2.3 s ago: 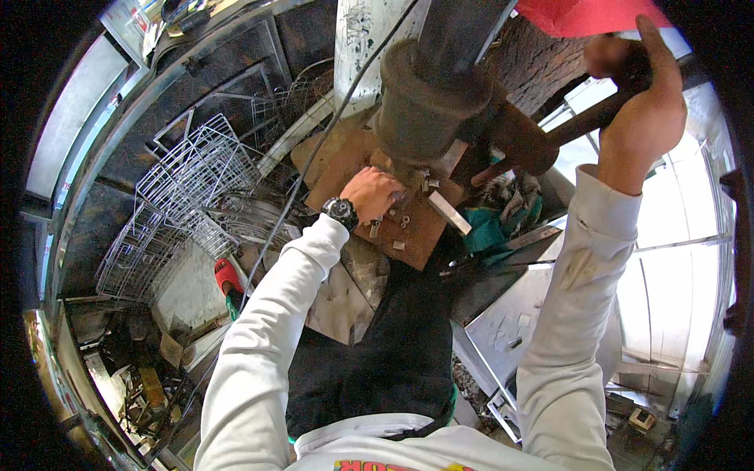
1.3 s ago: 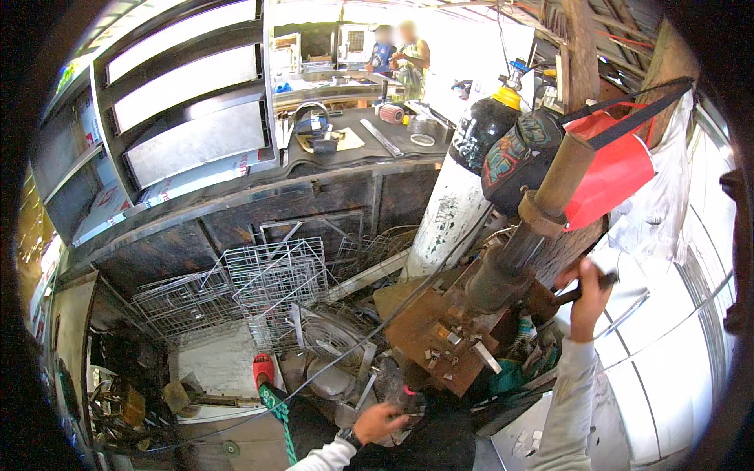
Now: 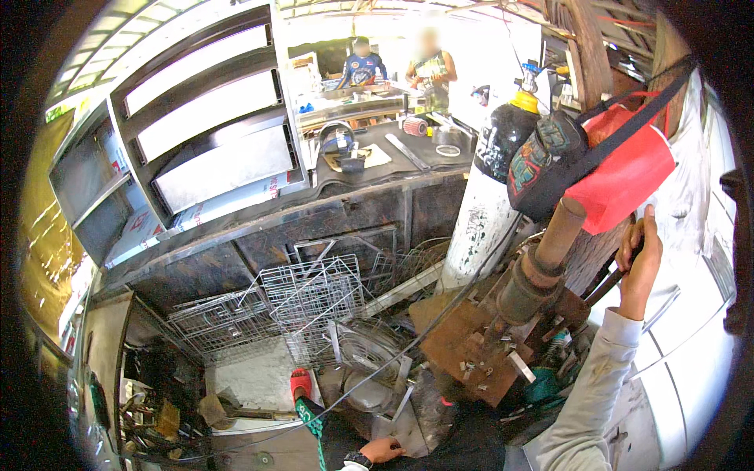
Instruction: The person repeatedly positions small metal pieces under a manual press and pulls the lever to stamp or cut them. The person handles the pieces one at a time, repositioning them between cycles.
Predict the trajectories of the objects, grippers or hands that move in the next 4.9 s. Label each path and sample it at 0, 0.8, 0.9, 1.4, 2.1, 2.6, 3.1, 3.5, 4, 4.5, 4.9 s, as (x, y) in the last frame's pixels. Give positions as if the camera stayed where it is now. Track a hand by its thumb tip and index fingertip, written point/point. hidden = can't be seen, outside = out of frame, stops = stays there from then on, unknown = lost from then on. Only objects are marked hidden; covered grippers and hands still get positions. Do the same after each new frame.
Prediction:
dark steel press lever: (604, 286) (596, 313) (600, 311) (578, 336) (601, 299) (604, 279) (600, 279) stops
small metal piece: hidden hidden hidden hidden hidden hidden hidden (483, 354) (480, 352) (483, 350) (492, 376)
left hand: (406, 450)/(398, 448) (411, 451)/(403, 449) (417, 446)/(412, 444) (463, 417)/(462, 413) (485, 357)/(493, 347) (490, 358)/(494, 353) (483, 362)/(489, 356) (483, 363)/(485, 355) (485, 355)/(475, 352) (487, 358)/(475, 357) (495, 379)/(484, 384)
right hand: (654, 208)/(641, 243) (647, 259)/(626, 283) (640, 268)/(617, 281) (578, 312)/(585, 303) (624, 255)/(618, 269) (627, 211)/(621, 241) (623, 211)/(620, 230) (623, 211)/(620, 224) (621, 210)/(619, 217) (621, 209)/(619, 220) (620, 210)/(618, 211)

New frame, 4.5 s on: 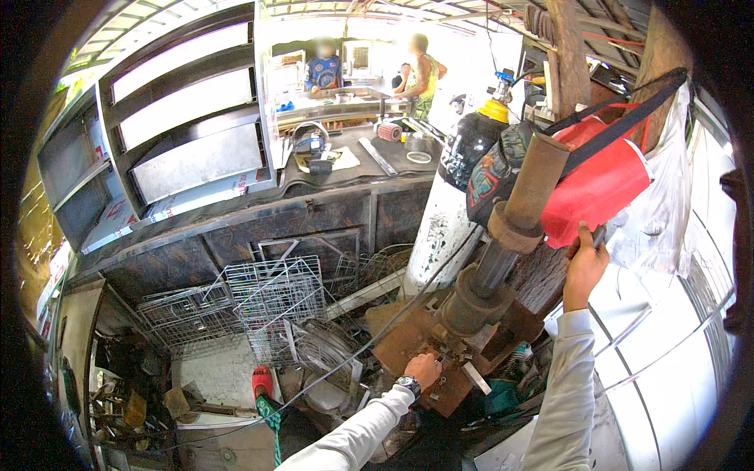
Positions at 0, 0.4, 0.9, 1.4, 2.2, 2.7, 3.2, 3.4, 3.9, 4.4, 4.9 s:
dark steel press lever: (556, 294) (553, 296) (552, 301) (513, 327) (557, 290) (558, 288) (555, 293) (557, 295) (544, 294) (547, 296) (558, 293)
small metal piece: (437, 358) (445, 385) (464, 414) (485, 444) hidden hidden hidden hidden hidden hidden hidden
small metal piece: hidden hidden hidden hidden hidden (444, 399) (416, 353) (424, 350) stops
left hand: (441, 366)/(428, 365) (447, 388)/(436, 392) (451, 348)/(431, 351) (487, 444)/(485, 440) (500, 446)/(509, 436) (442, 398)/(441, 391) (411, 351)/(417, 346) (413, 347)/(422, 345) (426, 343)/(420, 341) (431, 345)/(434, 336) (426, 346)/(426, 343)
right hand: (584, 222)/(581, 233) (583, 223)/(581, 224) (578, 210)/(574, 226) (582, 209)/(574, 218) (579, 223)/(579, 225) (579, 218)/(578, 230) (578, 225)/(588, 218) (575, 221)/(580, 220) (580, 223)/(587, 219) (574, 221)/(574, 228) (577, 221)/(579, 221)

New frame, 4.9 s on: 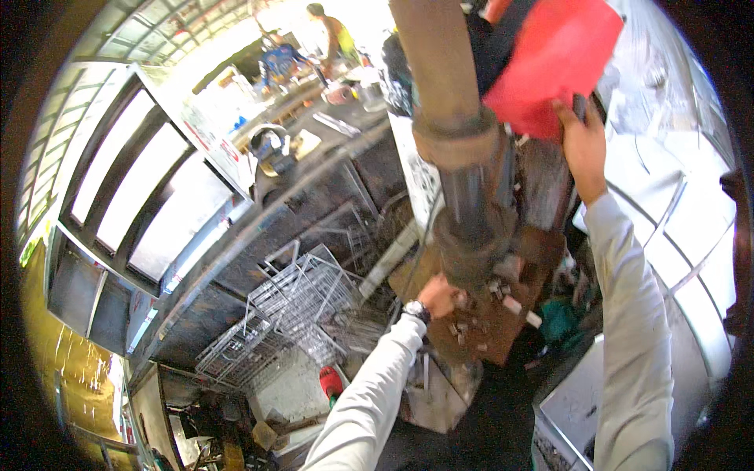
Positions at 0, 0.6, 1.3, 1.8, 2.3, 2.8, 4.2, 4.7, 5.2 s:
dark steel press lever: (571, 194) (563, 205) (560, 204) (563, 204) (562, 205) (568, 197) (512, 276) (512, 276) (530, 294)
left hand: (460, 296)/(460, 291) (457, 307)/(465, 293) (454, 308)/(463, 294) (456, 307)/(465, 293) (456, 306)/(464, 293) (460, 307)/(467, 294) (429, 420)/(426, 411) (425, 419)/(421, 410) (420, 413)/(419, 411)
right hand: (556, 99)/(561, 98) (559, 99)/(563, 87) (556, 103)/(554, 102) (558, 103)/(558, 95) (560, 100)/(558, 99) (563, 103)/(569, 97) (494, 429)/(496, 422) (586, 275)/(596, 254) (599, 167)/(554, 226)

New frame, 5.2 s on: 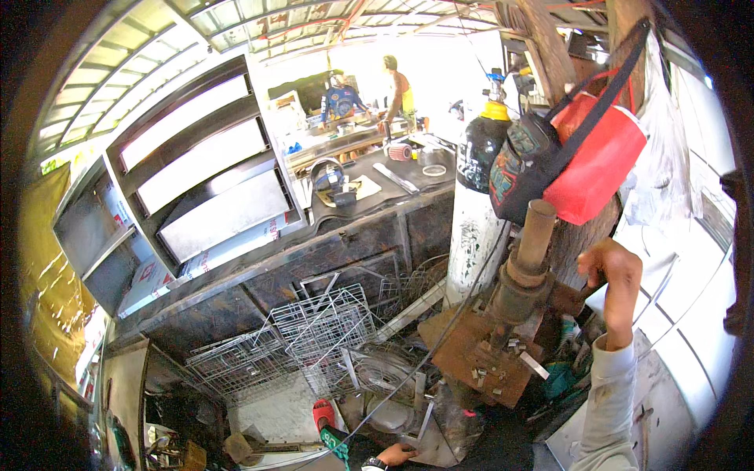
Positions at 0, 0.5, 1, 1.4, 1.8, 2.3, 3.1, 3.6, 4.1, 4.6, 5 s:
dark steel press lever: (588, 291) (599, 296) (598, 299) (593, 304) stops
right hand: (620, 235)/(591, 269) (625, 229)/(587, 247) (616, 237)/(589, 249) stops

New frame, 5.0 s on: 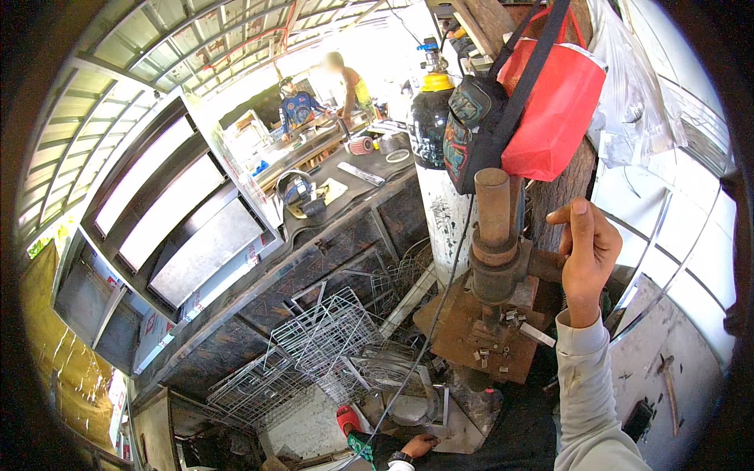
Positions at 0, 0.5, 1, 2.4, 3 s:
dark steel press lever: (562, 290) (561, 289) (562, 290) (562, 294) (567, 249)
right hand: (582, 199)/(556, 219) (584, 200)/(556, 219) (582, 200)/(556, 219) (584, 205)/(557, 225) (572, 157)/(558, 168)

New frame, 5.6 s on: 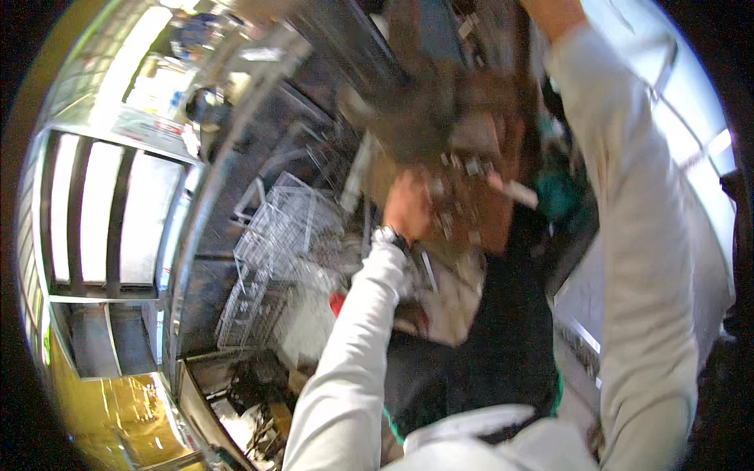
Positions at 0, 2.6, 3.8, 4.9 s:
dark steel press lever: (522, 53) hidden (522, 33) (492, 38)
left hand: (413, 211)/(416, 198) (443, 195)/(439, 200) (442, 205)/(447, 185) (392, 336)/(392, 330)

